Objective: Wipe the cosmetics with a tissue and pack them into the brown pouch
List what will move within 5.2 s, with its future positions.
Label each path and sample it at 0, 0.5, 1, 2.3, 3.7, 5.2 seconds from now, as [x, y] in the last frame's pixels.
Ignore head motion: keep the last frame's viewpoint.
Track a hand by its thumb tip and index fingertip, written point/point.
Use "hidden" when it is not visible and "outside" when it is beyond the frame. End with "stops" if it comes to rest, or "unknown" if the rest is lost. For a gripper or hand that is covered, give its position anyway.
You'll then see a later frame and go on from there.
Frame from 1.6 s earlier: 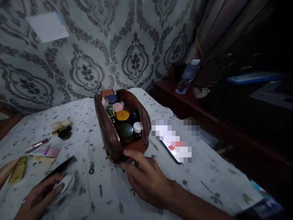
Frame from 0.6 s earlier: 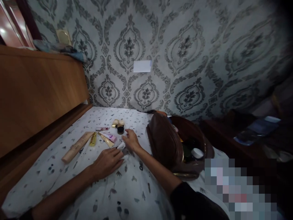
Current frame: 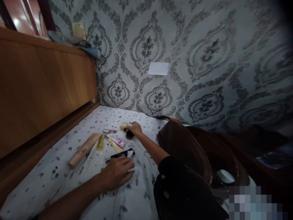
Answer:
white tissue: [130, 155] [125, 162] [138, 166] [132, 166] [129, 168] [141, 181]
small pale yellow jar: [130, 125] [135, 136] hidden [141, 166] [139, 171] [151, 170]
left hand: [132, 170]/[131, 171] [130, 163]/[130, 163] [136, 175]/[142, 167] [130, 167]/[136, 164] [132, 166]/[129, 165] [142, 181]/[138, 181]
right hand: [127, 127]/[130, 124] [137, 134]/[137, 135] [135, 176]/[136, 165] [144, 169]/[142, 163] [135, 177]/[139, 166] [144, 175]/[148, 163]

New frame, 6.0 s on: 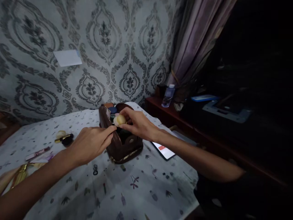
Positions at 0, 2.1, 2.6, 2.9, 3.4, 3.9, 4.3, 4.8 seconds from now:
small pale yellow jar: [120, 120] hidden hidden hidden hidden [124, 139] hidden hidden
brown leather pouch: [121, 134] [122, 132] [122, 133] [121, 132] [123, 130] [123, 130] [126, 129] [119, 132]
left hand: [111, 135]/[116, 130] [110, 137]/[117, 130] [110, 137]/[117, 129] [109, 137]/[117, 129] [109, 138]/[117, 130] [108, 141]/[116, 130] [112, 147]/[114, 130] [66, 179]/[72, 173]
right hand: [119, 126]/[119, 118] [116, 140]/[115, 142] [117, 140]/[115, 143] [115, 139]/[114, 142] [140, 152]/[130, 152] [142, 166]/[132, 160] [143, 161]/[134, 161] [133, 163]/[127, 156]

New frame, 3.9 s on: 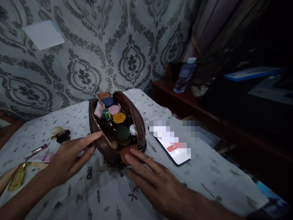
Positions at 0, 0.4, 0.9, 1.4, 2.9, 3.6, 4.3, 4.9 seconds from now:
white tissue: hidden hidden hidden hidden [37, 195] [31, 217] [73, 189] [50, 203]
pink and white tube: [45, 158] [45, 158] [45, 158] [45, 158] [66, 208] [62, 217] [82, 172] [65, 192]
left hand: [92, 147]/[102, 133] [97, 156]/[99, 135] [46, 193]/[56, 183] outside [34, 202]/[49, 200] [23, 193]/[51, 199] [76, 199]/[74, 168] [57, 196]/[69, 187]
right hand: [141, 180]/[127, 171] [141, 174]/[128, 173] [123, 183]/[117, 169] [87, 211]/[80, 201] outside/[42, 210] outside [58, 186]/[69, 172] [53, 187]/[66, 172]

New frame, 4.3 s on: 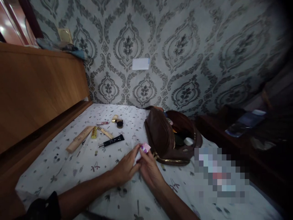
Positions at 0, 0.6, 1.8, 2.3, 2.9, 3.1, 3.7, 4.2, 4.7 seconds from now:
white tissue: [138, 156] [127, 155] [182, 157] hidden hidden hidden hidden hidden hidden
pink and white tube: [144, 150] [135, 155] [190, 160] [212, 123] [197, 127] [193, 128] [181, 131] [181, 131] hidden
left hand: [139, 163]/[140, 144] [137, 153]/[135, 154] [200, 145]/[188, 151] [177, 138]/[176, 135] [176, 138]/[178, 136] [175, 139]/[180, 135] [172, 138]/[180, 133] [172, 138]/[183, 132] [149, 147]/[150, 141]
right hand: [141, 147]/[140, 144] [144, 146]/[142, 144] [209, 165]/[199, 154] [217, 123]/[217, 118] [177, 130]/[169, 126] [175, 132]/[171, 134] [198, 140]/[195, 148] [194, 164]/[185, 165] [177, 169]/[171, 173]

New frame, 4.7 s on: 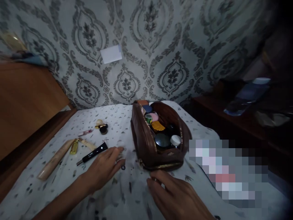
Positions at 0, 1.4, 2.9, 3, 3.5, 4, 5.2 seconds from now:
white tissue: hidden hidden [88, 145] [87, 145] [84, 140] [82, 149] [87, 164]
slim beige tube with silver cap: [87, 144] [94, 140] [98, 165] [98, 166] [97, 155] [101, 162] [102, 166]
left hand: [123, 160]/[125, 151] [91, 147]/[95, 142] [88, 146]/[88, 143] [88, 146]/[88, 143] [86, 141]/[84, 140] [87, 146]/[86, 141] [84, 167]/[91, 164]
right hand: [158, 185]/[151, 191] [99, 168]/[102, 158] [93, 181]/[103, 179] [94, 183]/[102, 179] [100, 172]/[106, 167] [110, 171]/[108, 166] [114, 173]/[112, 170]

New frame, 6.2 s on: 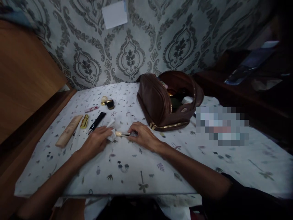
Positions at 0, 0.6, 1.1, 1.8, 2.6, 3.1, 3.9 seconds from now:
white tissue: [111, 132] [98, 130] [128, 135] [97, 132] [124, 139] [105, 143] [114, 140]
slim beige tube with silver cap: [120, 134] [115, 133] [108, 136] [113, 139] [116, 137] [118, 135] [131, 124]
left hand: [106, 137]/[114, 136] [98, 140]/[101, 134] [121, 139]/[127, 139] [96, 141]/[100, 139] [118, 141]/[121, 143] [105, 145]/[102, 144] [117, 139]/[114, 138]
right hand: [128, 137]/[128, 135] [128, 135]/[127, 134] [128, 141]/[125, 129] [125, 143]/[123, 138] [128, 142]/[126, 138] [125, 130]/[130, 130] [129, 125]/[127, 129]

